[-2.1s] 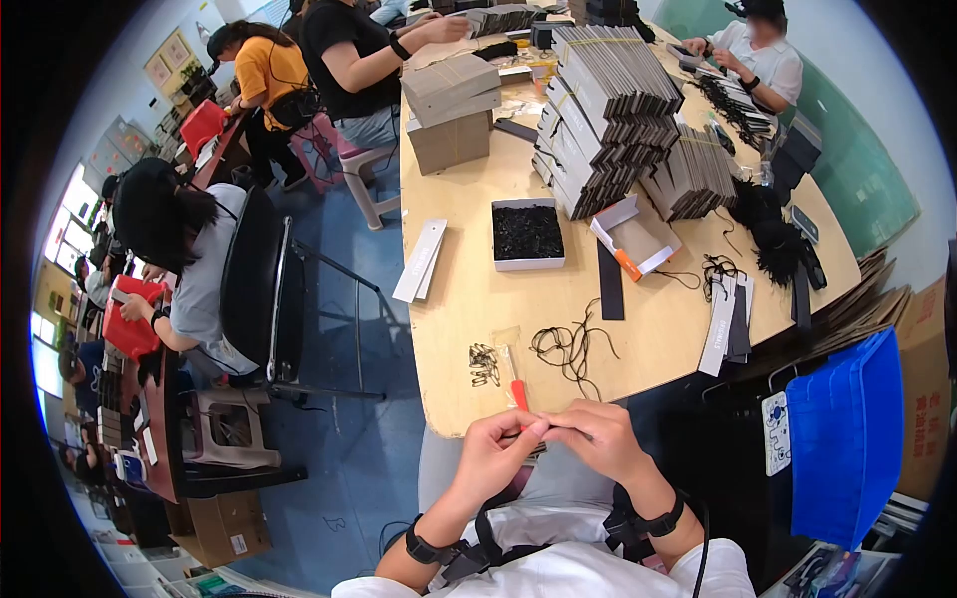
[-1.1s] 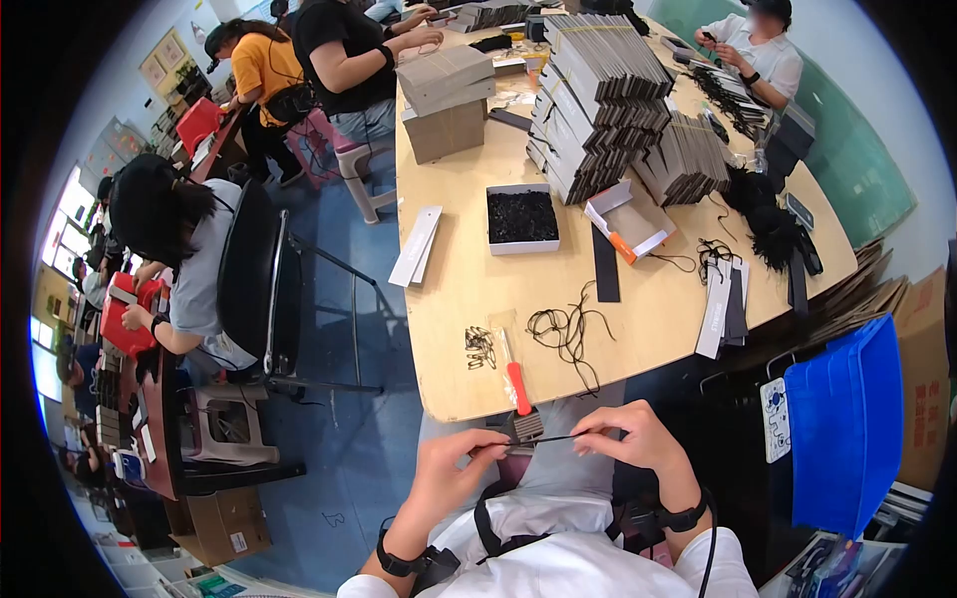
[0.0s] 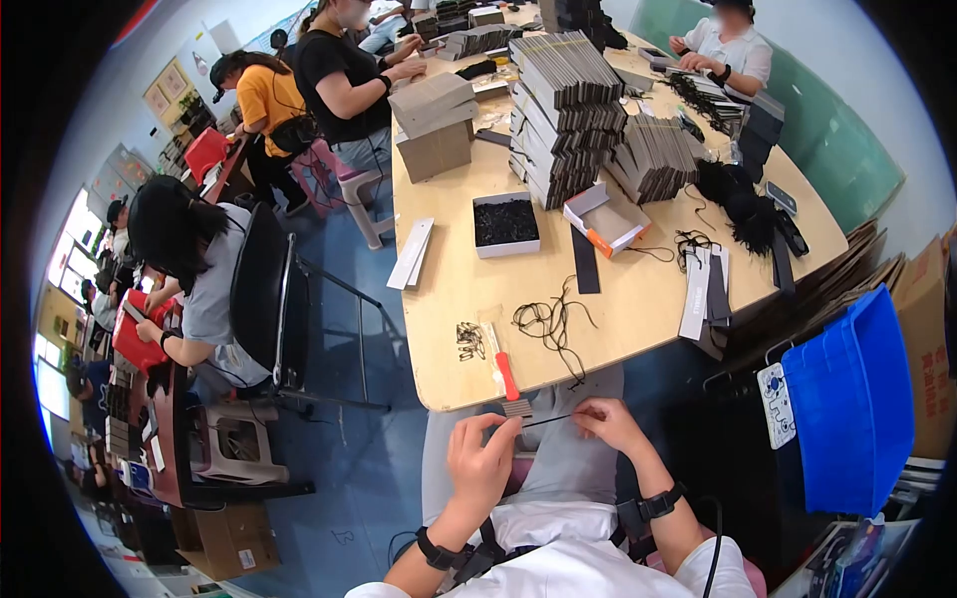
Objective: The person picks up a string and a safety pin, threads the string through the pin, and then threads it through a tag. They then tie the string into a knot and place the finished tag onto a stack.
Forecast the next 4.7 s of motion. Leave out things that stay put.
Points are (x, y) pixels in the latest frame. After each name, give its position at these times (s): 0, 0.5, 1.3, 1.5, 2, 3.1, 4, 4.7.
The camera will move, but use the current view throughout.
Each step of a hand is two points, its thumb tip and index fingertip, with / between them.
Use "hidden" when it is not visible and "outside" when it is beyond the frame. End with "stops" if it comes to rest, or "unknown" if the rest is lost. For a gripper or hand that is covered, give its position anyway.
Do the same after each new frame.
black string with safety pin: (547, 420) (549, 434) (551, 443) (551, 443) (564, 444) (551, 342) (679, 229) (679, 229)
grey paper tag: hidden (528, 449) (534, 446) (539, 448) (569, 452) (613, 364) (677, 284) (677, 284)
left hand: (509, 436)/(516, 422) (522, 445)/(516, 441) (535, 460)/(531, 454) (552, 462)/(549, 455) (560, 441)/(562, 431) (506, 330)/(501, 321) (460, 361)/(456, 355) (481, 357)/(474, 352)
right hand: (575, 418)/(574, 417) (575, 431)/(576, 430) (566, 446)/(569, 439) (562, 445)/(564, 436) (542, 470)/(546, 400) (620, 378)/(601, 334) (611, 304)/(618, 301) (502, 362)/(502, 343)

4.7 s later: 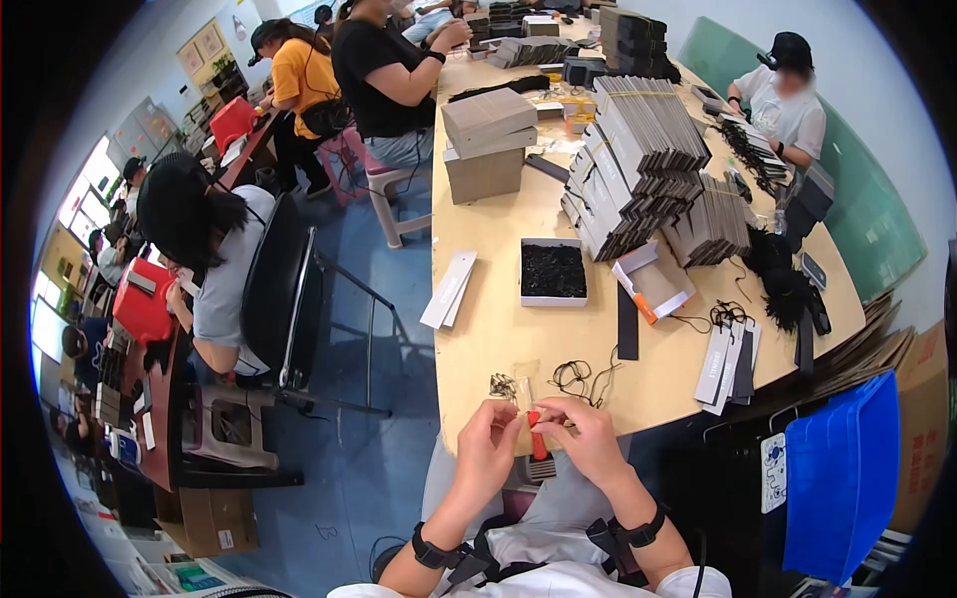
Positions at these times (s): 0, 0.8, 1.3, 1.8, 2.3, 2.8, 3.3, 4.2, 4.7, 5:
black string: (573, 380) (573, 380) (572, 379) (571, 379) (572, 380) (573, 379) (553, 403) (563, 355) (584, 358) (576, 379)
small black safety pin: (520, 414) (526, 419) (532, 428) (535, 432) (531, 427) (538, 428) (493, 398) (481, 393) (501, 398) (512, 408)
left hand: (518, 418)/(511, 413) (521, 425)/(517, 419) (529, 432)/(528, 416) (532, 437)/(531, 429) (527, 435)/(524, 429) (535, 436)/(532, 429) (490, 402)/(490, 400) (472, 400)/(471, 399) (494, 404)/(491, 403) (501, 413)/(496, 411)
right hand: (539, 427)/(542, 408) (546, 421)/(550, 407) (546, 429)/(546, 420) (547, 435)/(547, 423) (553, 427)/(549, 412) (547, 428)/(549, 423) (592, 412)/(591, 407) (648, 336)/(648, 316) (671, 334)/(674, 324) (638, 362)/(642, 357)

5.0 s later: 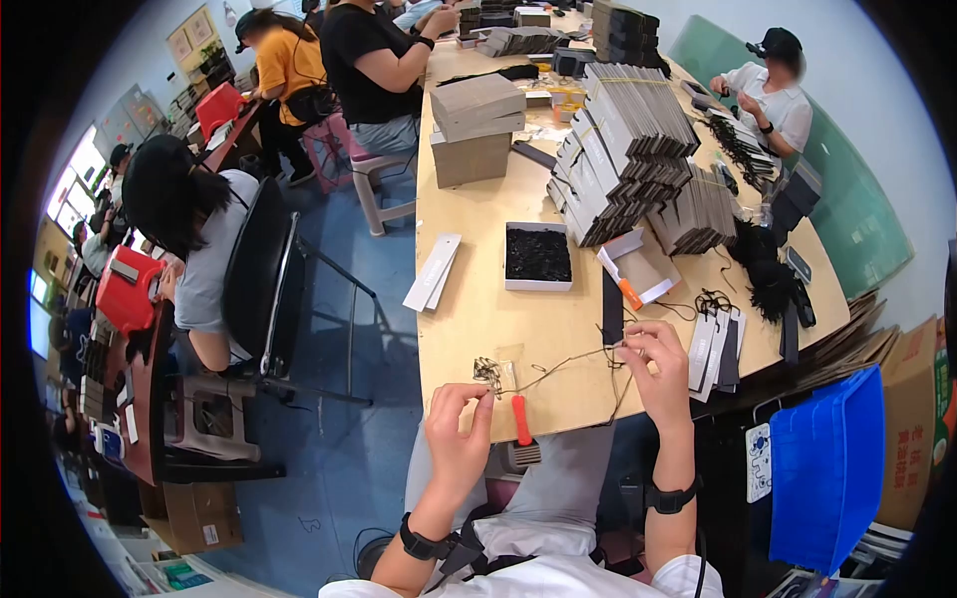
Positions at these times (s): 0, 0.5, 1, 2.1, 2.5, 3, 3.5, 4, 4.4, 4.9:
black string: (561, 363) (561, 386) (537, 419) (554, 443) (551, 455) (565, 436) (551, 427) (542, 443) (537, 453) (528, 438)
small black safety pin: (496, 392) (539, 421) hidden hidden hidden hidden hidden hidden hidden hidden
left hand: (486, 397)/(481, 394) (529, 421)/(531, 416) (524, 417)/(526, 414) (546, 444)/(546, 436) (546, 453)/(548, 448) (559, 446)/(558, 438) (546, 435)/(549, 426) (558, 454)/(555, 441) (536, 453)/(542, 449) (538, 445)/(539, 433)
right hand: (624, 346)/(629, 341) (573, 402)/(570, 397) (551, 431)/(553, 430) (565, 437)/(567, 429) (560, 451)/(559, 443) (570, 439)/(578, 431) (569, 425)/(576, 420) (566, 440)/(570, 436) (551, 445)/(553, 440) (553, 445)/(552, 427)

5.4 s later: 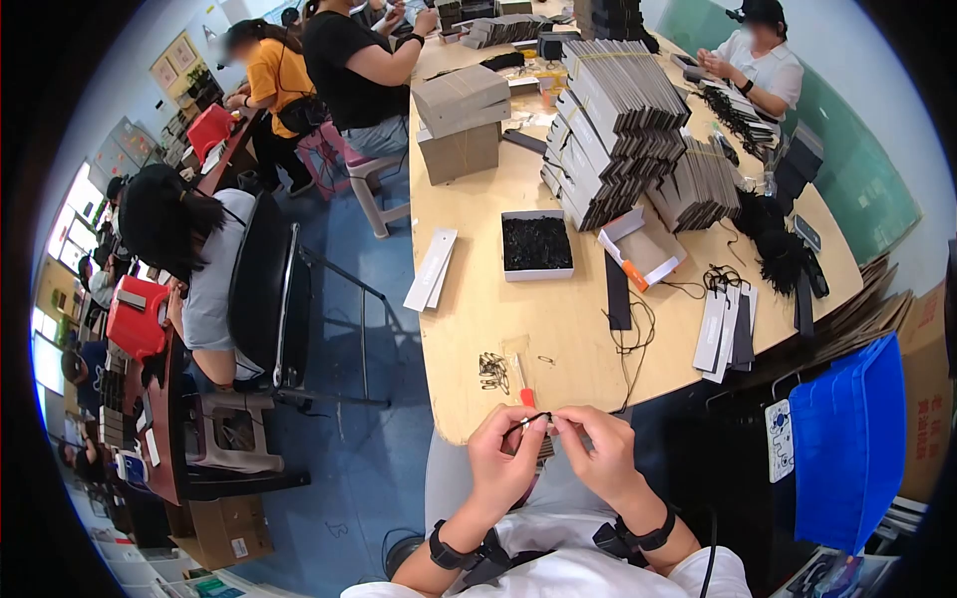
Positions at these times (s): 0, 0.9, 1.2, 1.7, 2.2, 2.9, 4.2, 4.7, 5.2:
black string: (535, 419) (542, 419) (546, 417) (549, 423) (553, 420) (561, 426) (557, 458) (561, 490) (573, 476)
left hand: (542, 421)/(538, 415) (538, 416)/(545, 415) (541, 414)/(545, 412) (545, 423)/(547, 420) (543, 424)/(550, 421) (549, 428)/(552, 425) (498, 461)/(496, 454) (505, 489)/(506, 475) (490, 481)/(495, 479)
right hand: (559, 420)/(561, 414) (556, 419)/(553, 409) (559, 423)/(556, 406) (568, 422)/(562, 415) (553, 433)/(554, 402) (564, 436)/(561, 403) (599, 456)/(598, 449) (613, 486)/(615, 482) (642, 449)/(642, 450)

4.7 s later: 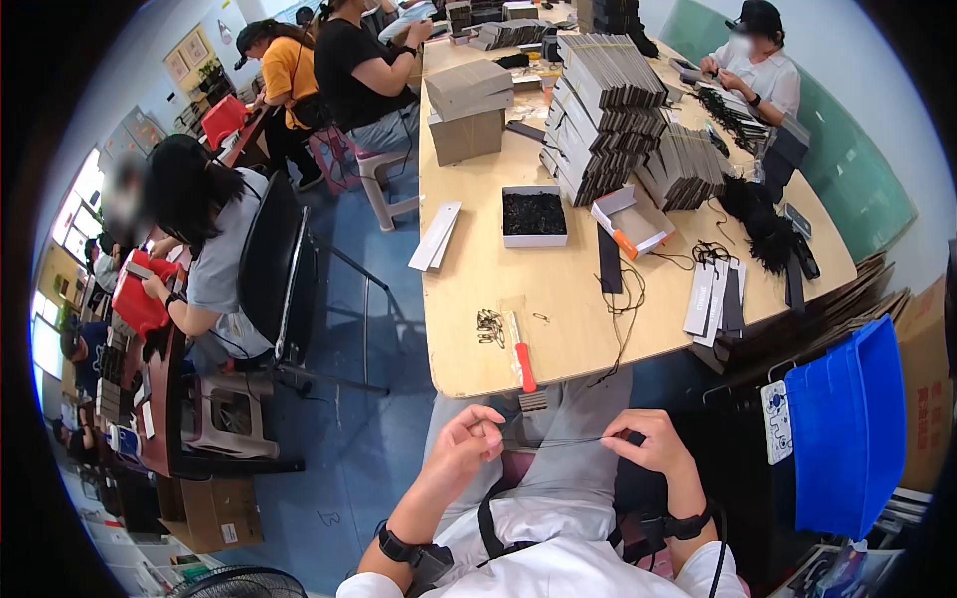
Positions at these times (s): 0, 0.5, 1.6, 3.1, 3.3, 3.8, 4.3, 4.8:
black string: (553, 441) (565, 429) (564, 433) (566, 428) (568, 422) (560, 427) (564, 438) (569, 442)
left hand: (498, 434)/(499, 421) (482, 426)/(488, 424) (518, 424)/(520, 416) (530, 426)/(530, 417) (529, 422)/(527, 414) (522, 420)/(527, 411) (535, 440)/(531, 435) (539, 439)/(531, 434)
right hand: (607, 442)/(609, 437) (635, 409)/(636, 411) (604, 435)/(598, 429) (605, 431)/(604, 434) (596, 430)/(596, 432) (583, 435)/(580, 431) (589, 444)/(585, 441) (593, 444)/(589, 441)

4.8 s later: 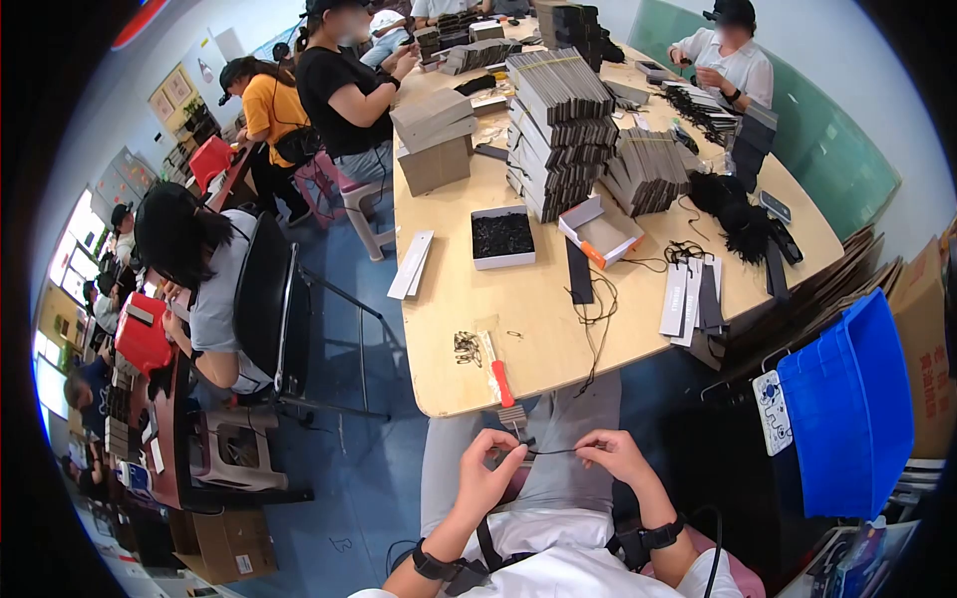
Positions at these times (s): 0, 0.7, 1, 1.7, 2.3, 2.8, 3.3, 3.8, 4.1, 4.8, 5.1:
black string: (553, 451) (554, 472) (546, 467) (520, 381) (671, 242) (671, 242) (671, 242) (671, 242) (671, 242) (671, 242) hidden
grey paper tag: (525, 460) (539, 482) (559, 471) (585, 401) (667, 298) (667, 298) (667, 298) (667, 298) (667, 298) (667, 298) hidden
black string: (597, 309) (597, 309) (597, 309) (597, 309) (592, 307) (533, 326) (557, 328) (562, 334) (563, 335) (522, 347) (569, 312)
small black safety pin: hidden hidden hidden hidden hidden (457, 354) (473, 357) (480, 354) (484, 354) (481, 354) (476, 356)
left hand: (521, 451)/(512, 446) (556, 480)/(550, 469) (555, 471)/(541, 457) (475, 354)/(468, 348) (435, 349)/(436, 334) (454, 360)/(450, 355) (468, 359)/(466, 359) (476, 358)/(468, 353) stops
right hand: (580, 452)/(575, 450) (555, 479)/(553, 454) (535, 489)/(531, 447) (593, 394)/(598, 388) (592, 322)/(596, 310) (537, 316)/(541, 311) (494, 352)/(496, 347) (495, 351)/(497, 348) (494, 352)/(498, 346) (515, 324)/(516, 320) (604, 225)/(604, 226)

